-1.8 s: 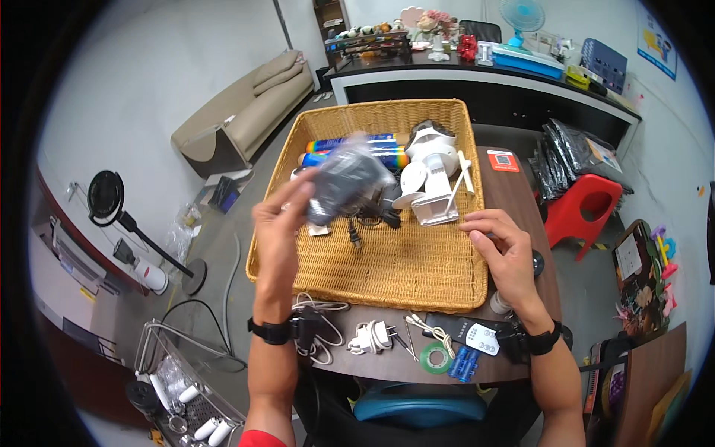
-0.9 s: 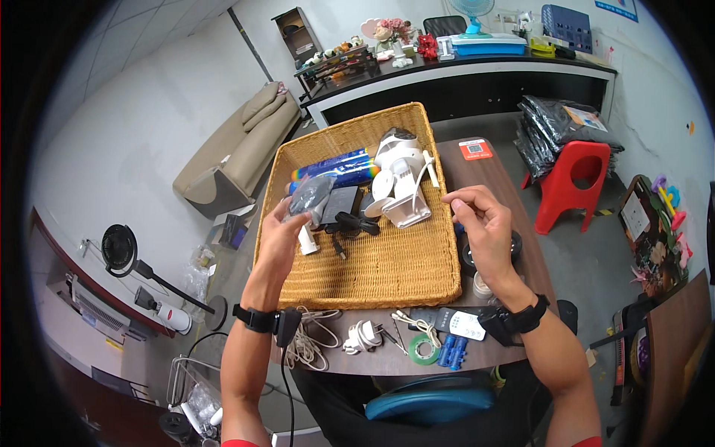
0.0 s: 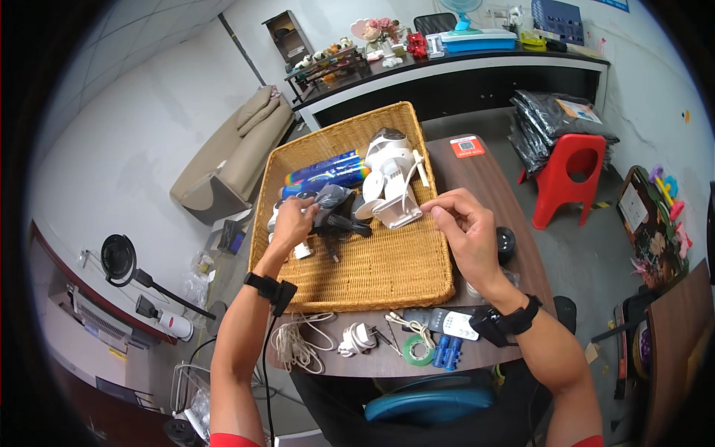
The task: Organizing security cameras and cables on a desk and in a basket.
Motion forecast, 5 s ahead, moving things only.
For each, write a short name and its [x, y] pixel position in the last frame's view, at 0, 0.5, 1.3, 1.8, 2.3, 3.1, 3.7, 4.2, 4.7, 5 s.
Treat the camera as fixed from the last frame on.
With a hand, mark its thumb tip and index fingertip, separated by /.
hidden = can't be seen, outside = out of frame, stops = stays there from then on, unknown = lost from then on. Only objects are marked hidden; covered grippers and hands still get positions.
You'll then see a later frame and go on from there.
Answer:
black item in clear plastic bag: [332, 199] [335, 216] [305, 191] [329, 205] hidden hidden [328, 205] stops
round white camera base: [373, 186] [373, 186] [373, 186] [373, 186] [358, 193] [358, 185] stops
left hand: [311, 206]/[307, 201] [291, 211]/[299, 205] [269, 194]/[273, 189] [308, 219]/[305, 215] [337, 203]/[334, 175] [351, 191]/[346, 180] [295, 300]/[291, 287] [313, 340]/[284, 321] [293, 321]/[278, 309] [322, 268]/[309, 259]
right hand: [409, 219]/[403, 210] [419, 212]/[416, 204] [412, 222]/[409, 210] [410, 225]/[408, 211] [408, 226]/[406, 209] [403, 236]/[403, 218] [432, 265]/[427, 248] [438, 268]/[433, 251] [477, 238]/[474, 218] [462, 226]/[461, 203]

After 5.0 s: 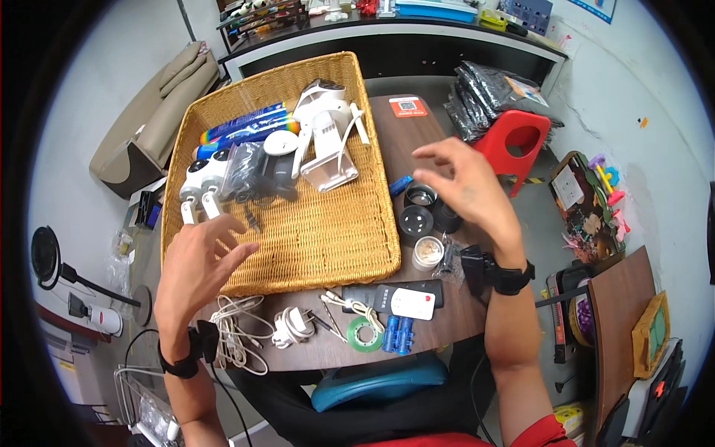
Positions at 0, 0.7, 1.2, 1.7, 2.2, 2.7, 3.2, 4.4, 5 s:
single blue battery: [400, 184] hidden hidden [440, 165] [401, 152] [348, 187] [289, 154] [277, 165] hidden
left hand: [240, 244]/[224, 234] [233, 206]/[233, 209] [206, 190]/[186, 178] [221, 193]/[194, 184] [220, 194]/[193, 185] [224, 192]/[195, 182] [226, 195]/[196, 185] [217, 197]/[191, 185] [210, 198]/[186, 186]
right hand: [397, 192]/[396, 167] [388, 193]/[394, 186] [414, 189]/[417, 181] [423, 178]/[425, 169] [398, 154]/[400, 152] [357, 170]/[350, 161] [287, 159]/[279, 154] [430, 188]/[412, 172] [441, 224]/[411, 174]

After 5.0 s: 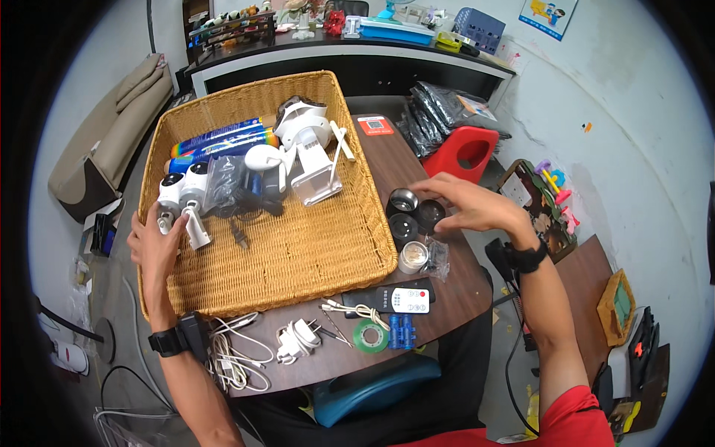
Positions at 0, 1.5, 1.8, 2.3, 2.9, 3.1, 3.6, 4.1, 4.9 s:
small clear bag of screws: [437, 259] [260, 175] [257, 181] hidden hidden hidden [258, 178] stops
left hand: [176, 220]/[150, 206] [195, 218]/[163, 207] [193, 219]/[162, 205] [194, 219]/[161, 205] [195, 218]/[163, 205] [193, 219]/[163, 208] [185, 221]/[157, 206] [179, 222]/[152, 207] [178, 220]/[150, 206]
right hand: [416, 231]/[388, 187] [262, 174]/[250, 176] [265, 178]/[250, 182] [268, 186]/[255, 183] [278, 177]/[261, 182] [272, 184]/[254, 191] [306, 170]/[283, 164] [417, 224]/[402, 208] [417, 307]/[405, 288]

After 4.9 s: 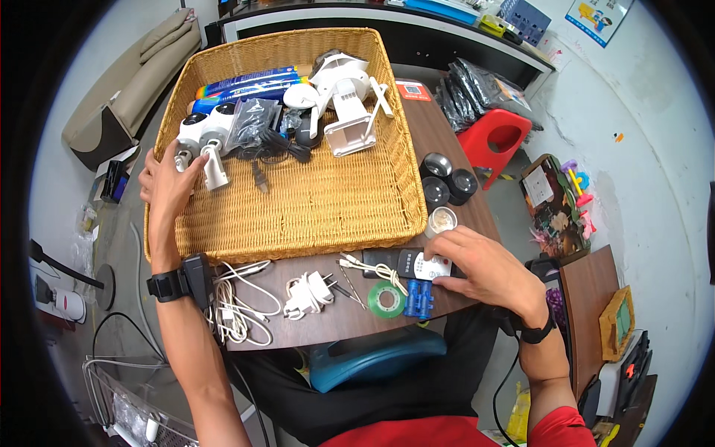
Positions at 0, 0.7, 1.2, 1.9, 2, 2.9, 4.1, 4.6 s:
bunch of blue batteries: [419, 298] [420, 299] [446, 284] stops
right hand: [436, 279]/[428, 256] [447, 283]/[438, 266] [455, 302]/[443, 290] [456, 236]/[450, 207] [455, 231]/[449, 201] [466, 205]/[456, 176] [440, 264]/[437, 245] [425, 277]/[424, 256]

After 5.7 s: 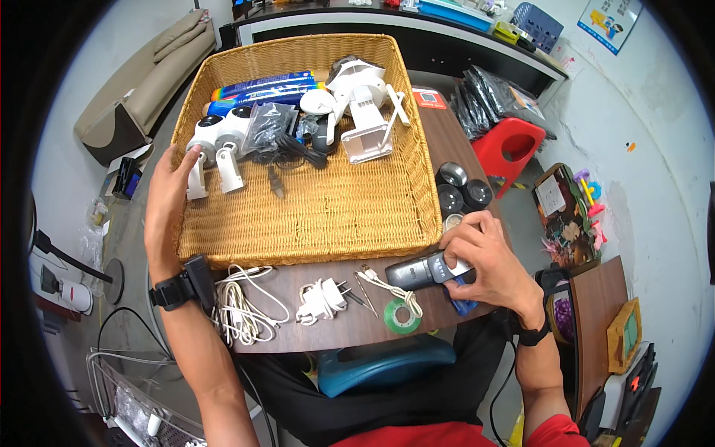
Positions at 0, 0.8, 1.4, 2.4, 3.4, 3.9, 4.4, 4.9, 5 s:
stacked black and white remote controls: [430, 269] [445, 163] [387, 140] [387, 150] [392, 122] [390, 136] stops
left hand: [190, 151]/[170, 151] [195, 152]/[176, 150] [203, 155]/[181, 154] [205, 158]/[183, 155] [204, 159]/[180, 155] [201, 160]/[179, 155] [195, 159]/[176, 153] stops
right hand: [447, 281]/[452, 263] [453, 192]/[458, 165] [379, 161]/[376, 142] [386, 152]/[373, 138] [387, 164]/[368, 142] [433, 171]/[416, 154] [453, 242]/[450, 223] [459, 257]/[462, 240] [465, 267]/[465, 248]

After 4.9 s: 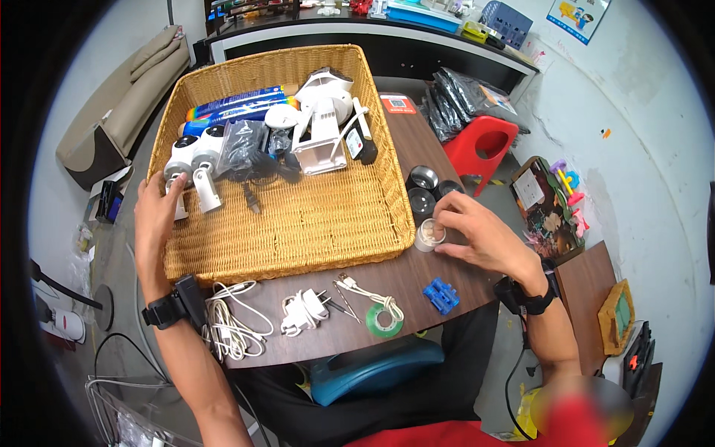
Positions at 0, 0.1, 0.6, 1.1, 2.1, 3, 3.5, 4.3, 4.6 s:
bunch of blue batteries: [441, 296] [441, 296] [445, 293] [382, 170] [357, 144] stops
left hand: [176, 178]/[158, 175] [175, 178]/[158, 174] [176, 177]/[158, 175] [180, 179]/[160, 177] [182, 181]/[163, 180] [183, 182]/[163, 182] [182, 180]/[163, 177] [171, 175]/[163, 178] [172, 176]/[168, 186]
right hand: [437, 258]/[439, 240] [444, 267]/[442, 248] [450, 309]/[434, 281] [399, 199]/[390, 176] [358, 152]/[341, 144] [342, 168]/[326, 161] [405, 167]/[394, 140] [409, 227]/[397, 195] [437, 244]/[430, 210]

